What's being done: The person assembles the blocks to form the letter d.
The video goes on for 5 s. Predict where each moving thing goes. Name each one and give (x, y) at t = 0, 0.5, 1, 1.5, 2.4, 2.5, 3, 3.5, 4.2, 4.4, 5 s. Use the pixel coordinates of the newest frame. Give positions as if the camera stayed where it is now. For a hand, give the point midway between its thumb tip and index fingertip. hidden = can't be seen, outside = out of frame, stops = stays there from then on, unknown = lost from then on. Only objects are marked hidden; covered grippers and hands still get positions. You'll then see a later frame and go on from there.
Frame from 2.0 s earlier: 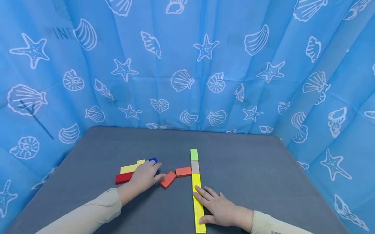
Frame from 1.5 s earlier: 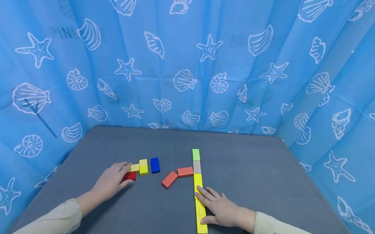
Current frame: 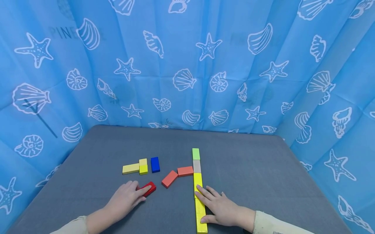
dark red rectangular block: (148, 190) (154, 195) (158, 195) stops
pale yellow rectangular block: (131, 168) (131, 168) (131, 168) (131, 168) (131, 168) (131, 168) (132, 167) (128, 170) (126, 186) (128, 190) (132, 200)
left hand: (152, 195) (161, 199) (166, 200) (168, 199) (146, 181) (140, 177) (136, 173) (133, 172) (130, 190) (131, 194) (136, 205)

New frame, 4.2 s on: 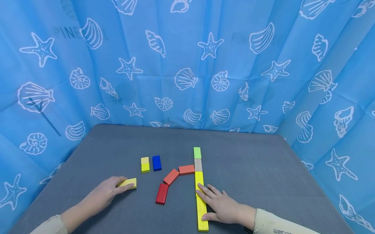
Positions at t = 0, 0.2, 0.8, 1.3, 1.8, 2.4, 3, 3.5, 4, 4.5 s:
pale yellow rectangular block: (128, 184) (130, 187) (135, 197) (139, 206) (144, 210) (143, 213) (149, 218) (149, 218) (158, 217) (161, 217)
left hand: (132, 188) (133, 192) (138, 203) (144, 211) (150, 216) (143, 217) (152, 224) (153, 222) (163, 220) (166, 221)

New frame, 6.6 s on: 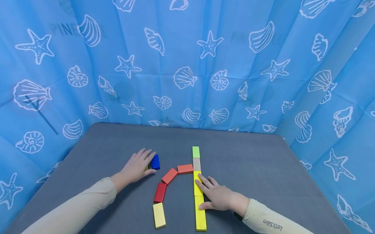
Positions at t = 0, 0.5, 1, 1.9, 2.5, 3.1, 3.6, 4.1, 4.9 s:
blue rectangular block: (155, 162) (155, 162) (153, 163) (154, 186) (175, 214) (177, 227) (175, 231) stops
left hand: (159, 163) (162, 165) (161, 167) (163, 191) (183, 219) outside (182, 228) (170, 225) (177, 232)

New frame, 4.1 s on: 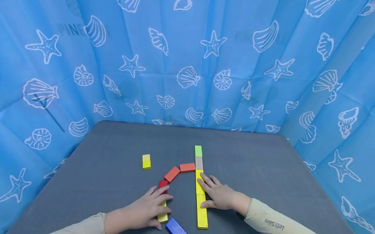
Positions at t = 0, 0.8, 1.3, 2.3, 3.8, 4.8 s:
left hand: (172, 222) (178, 230) (179, 229) (178, 228) (172, 182) (171, 176)

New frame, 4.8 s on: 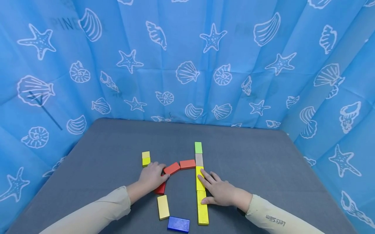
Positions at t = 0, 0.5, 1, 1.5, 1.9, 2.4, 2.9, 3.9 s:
dark red rectangular block: (161, 189) (161, 184) stops
left hand: (171, 173) (169, 179) (168, 181) (168, 192) (166, 207) (164, 203) (177, 220) (174, 216)

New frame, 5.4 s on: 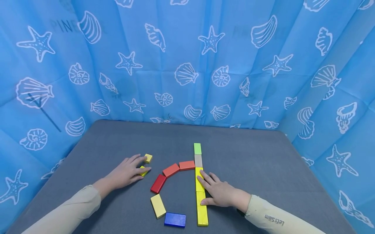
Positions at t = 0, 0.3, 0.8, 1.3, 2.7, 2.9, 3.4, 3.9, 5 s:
bright yellow square block: (143, 172) (142, 176) (155, 184) (178, 206) (192, 220) stops
left hand: (150, 174) (149, 178) (163, 185) (186, 207) (196, 226) (196, 226) (192, 218) (194, 225) (157, 167)

